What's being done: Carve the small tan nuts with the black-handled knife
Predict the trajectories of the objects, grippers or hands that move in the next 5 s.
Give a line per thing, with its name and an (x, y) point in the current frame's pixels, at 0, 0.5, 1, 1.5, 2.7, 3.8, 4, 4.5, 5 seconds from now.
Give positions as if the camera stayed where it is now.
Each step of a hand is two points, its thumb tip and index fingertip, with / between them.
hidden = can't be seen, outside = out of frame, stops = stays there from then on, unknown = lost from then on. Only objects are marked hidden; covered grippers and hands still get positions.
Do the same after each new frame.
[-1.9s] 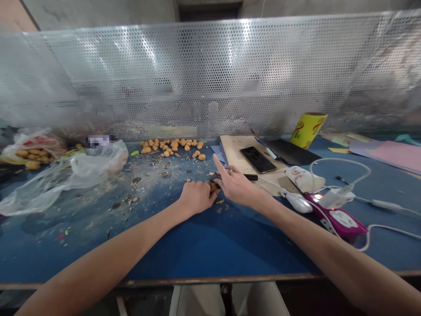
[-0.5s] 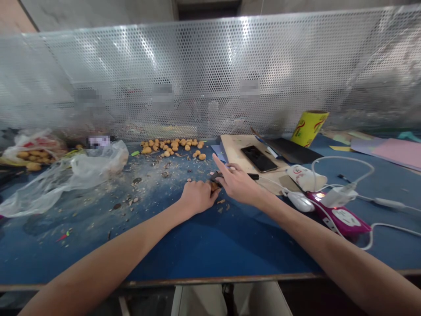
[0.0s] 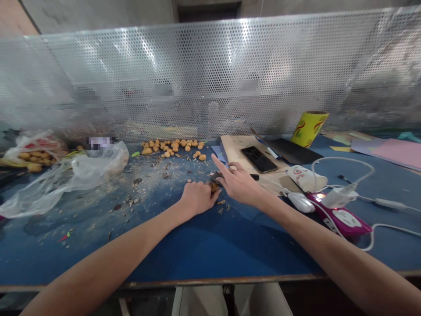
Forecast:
small tan nut: (214, 187) (214, 187) (213, 185) (202, 168) (209, 183) (212, 186) stops
left hand: (219, 191)/(208, 190) (218, 191)/(207, 190) (217, 187)/(207, 186) (206, 172)/(204, 164) (215, 187)/(205, 184) (214, 188)/(206, 187) stops
right hand: (221, 177)/(214, 156) (221, 176)/(215, 155) (224, 172)/(222, 150) (221, 173)/(221, 181) (217, 182)/(208, 178) (217, 181)/(214, 156) (218, 180)/(214, 157) (217, 180)/(208, 178) (216, 184)/(211, 163)

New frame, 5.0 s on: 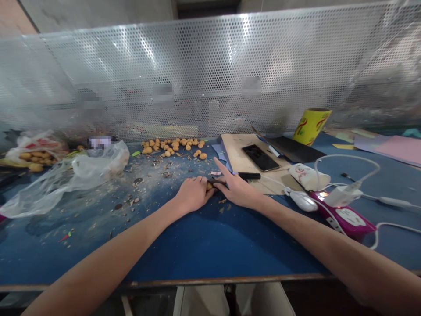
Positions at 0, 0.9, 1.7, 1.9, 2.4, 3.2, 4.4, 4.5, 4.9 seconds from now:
small tan nut: (210, 186) (212, 187) (213, 187) (213, 188) (212, 178) (210, 177) hidden hidden hidden
flat black carving blade: (216, 182) (215, 181) (216, 180) (217, 179) (221, 171) (223, 167) (221, 179) (223, 178) (225, 179)
left hand: (213, 189)/(204, 186) (213, 188)/(205, 187) (214, 189)/(206, 186) (215, 190)/(206, 185) (221, 183)/(217, 178) (214, 177)/(216, 179) (216, 176)/(211, 188) (215, 176)/(213, 189) (223, 187)/(215, 193)
right hand: (217, 183)/(211, 162) (217, 183)/(214, 157) (218, 182)/(214, 157) (218, 180)/(215, 159) (225, 173)/(232, 173) (227, 174)/(223, 163) (218, 188)/(212, 173) (220, 184)/(214, 173) (221, 181)/(221, 182)

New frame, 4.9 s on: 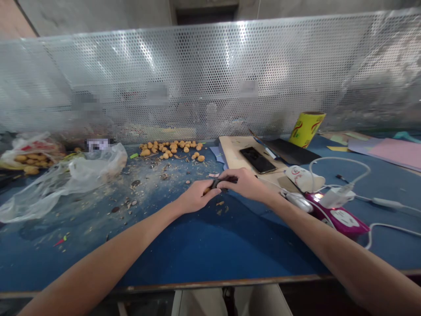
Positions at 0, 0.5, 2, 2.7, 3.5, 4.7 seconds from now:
small tan nut: hidden (212, 184) (210, 196) stops
flat black carving blade: (222, 181) (223, 183) (220, 192) (219, 194) (219, 194) (219, 191)
left hand: (221, 189)/(212, 195) (215, 188)/(220, 183) (216, 205)/(213, 193) (218, 204)/(210, 195) (218, 204)/(211, 195) (216, 203)/(214, 186)
right hand: (219, 184)/(218, 184) (220, 191)/(220, 184) (218, 189)/(219, 192) (216, 191)/(219, 195) (215, 192)/(220, 196) (216, 188)/(216, 191)

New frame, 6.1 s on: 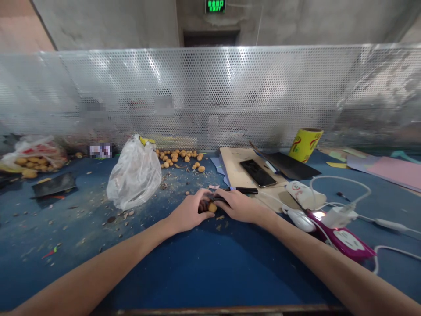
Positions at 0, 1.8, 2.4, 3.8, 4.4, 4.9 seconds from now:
translucent white plastic bag: (134, 174) (87, 183) (79, 186) stops
left hand: (215, 215)/(214, 195) (105, 150)/(96, 155) (220, 198)/(217, 206) (218, 210)/(213, 206) (219, 210)/(213, 206) (222, 210)/(212, 206)
right hand: (217, 202)/(213, 198) (213, 207)/(214, 200) (216, 211)/(214, 195) (218, 198)/(218, 197) (219, 198)/(219, 198) (219, 197)/(223, 200)

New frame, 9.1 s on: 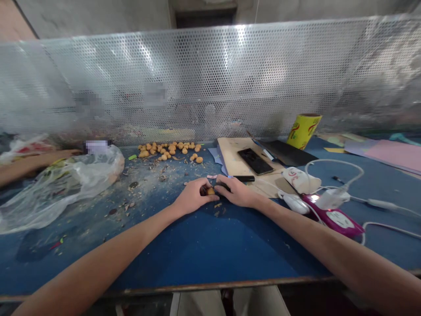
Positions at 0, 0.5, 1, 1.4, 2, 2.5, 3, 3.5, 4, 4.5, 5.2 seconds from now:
small tan nut: (210, 191) (210, 191) (211, 191) (211, 192) (187, 166) (209, 188) (210, 190) stops
left hand: (221, 198)/(210, 193) (221, 198)/(209, 194) (221, 198)/(209, 193) (220, 198)/(210, 194) (193, 166)/(185, 162) (215, 194)/(212, 185) (218, 196)/(211, 193) stops

